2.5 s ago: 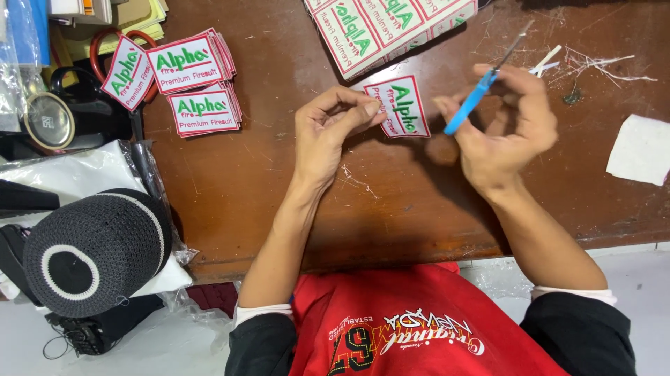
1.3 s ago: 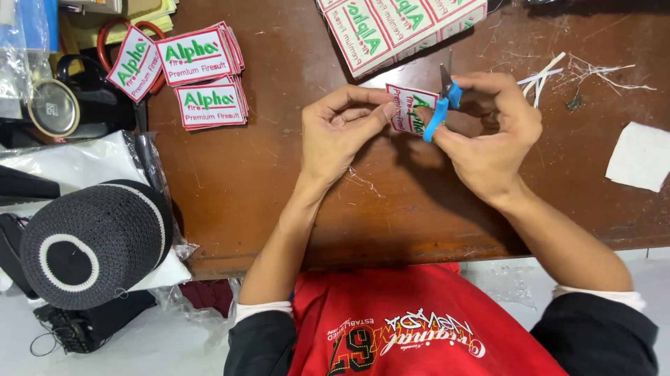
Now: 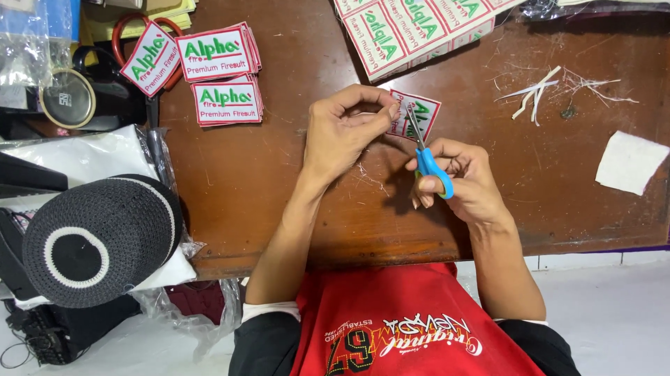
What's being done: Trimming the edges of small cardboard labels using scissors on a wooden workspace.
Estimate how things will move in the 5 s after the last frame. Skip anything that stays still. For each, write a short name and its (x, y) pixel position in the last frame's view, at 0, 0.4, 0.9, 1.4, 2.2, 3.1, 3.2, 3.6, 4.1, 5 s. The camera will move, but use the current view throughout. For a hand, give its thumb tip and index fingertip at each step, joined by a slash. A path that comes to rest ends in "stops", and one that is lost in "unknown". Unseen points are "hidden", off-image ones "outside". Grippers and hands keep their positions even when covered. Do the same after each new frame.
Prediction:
Alpha label with red border: (412, 116) (412, 118) (410, 117) (410, 126) (386, 134) (376, 120) (380, 122) (380, 125) (354, 107) (367, 119)
blue-handled scissors: (424, 153) (419, 151) (418, 150) (463, 110) (452, 121) (394, 183) (395, 182) (396, 175) (394, 172) (390, 169)
left hand: (398, 113)/(395, 98) (398, 115)/(396, 102) (396, 115)/(393, 103) (395, 115)/(394, 107) (374, 159)/(370, 137) (365, 129)/(359, 121) (367, 131)/(362, 118) (371, 134)/(365, 118) (347, 120)/(340, 110) (357, 132)/(349, 116)
right hand: (415, 187)/(418, 170) (415, 181)/(416, 167) (412, 183)/(414, 167) (424, 132)/(457, 116) (413, 143)/(444, 133) (389, 214)/(388, 195) (389, 213)/(388, 194) (396, 203)/(389, 188) (575, 158)/(562, 136) (391, 198)/(384, 184)

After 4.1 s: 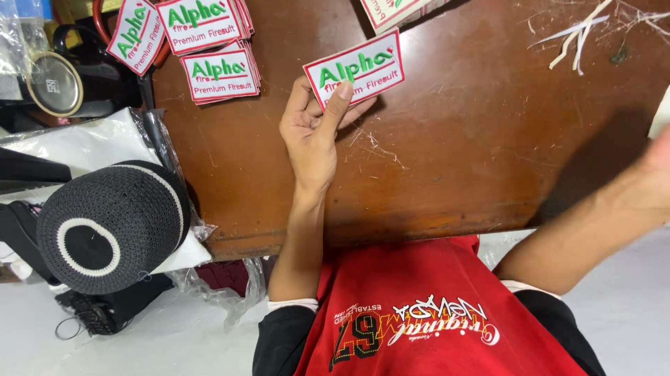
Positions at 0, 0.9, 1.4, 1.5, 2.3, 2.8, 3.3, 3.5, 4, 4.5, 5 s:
Alpha label with red border: (355, 71) (371, 84) (362, 73) (364, 72) (372, 75) (390, 89) (411, 85) (408, 90) (410, 92) (402, 94) (399, 98)
blue-handled scissors: (405, 145) (401, 140) (393, 137) (393, 138) (384, 162) (495, 82) (465, 96) (453, 113) (457, 114) (440, 127) (441, 123)
left hand: (347, 88)/(339, 77) (361, 100)/(352, 83) (352, 94)/(342, 75) (354, 94)/(342, 75) (362, 104)/(351, 81) (379, 111)/(369, 89) (401, 111)/(391, 97) (407, 111)/(395, 96) (398, 111)/(392, 104) (408, 115)/(401, 103) (407, 112)/(402, 107)
right hand: (626, 115)/(610, 89) (402, 173)/(395, 158) (412, 167)/(371, 158) (413, 167)/(371, 158) (377, 199)/(374, 169) (440, 107)/(482, 96) (421, 109)/(466, 99) (413, 109)/(459, 103) (421, 112)/(463, 107) (413, 115)/(449, 111) (412, 119)/(449, 111)

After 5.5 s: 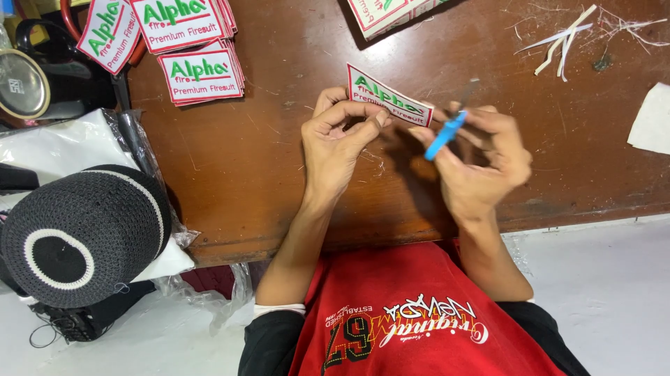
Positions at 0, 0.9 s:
blue-handled scissors: (455, 120) (424, 157)
right hand: (416, 128)/(459, 113) (420, 200)/(428, 177)

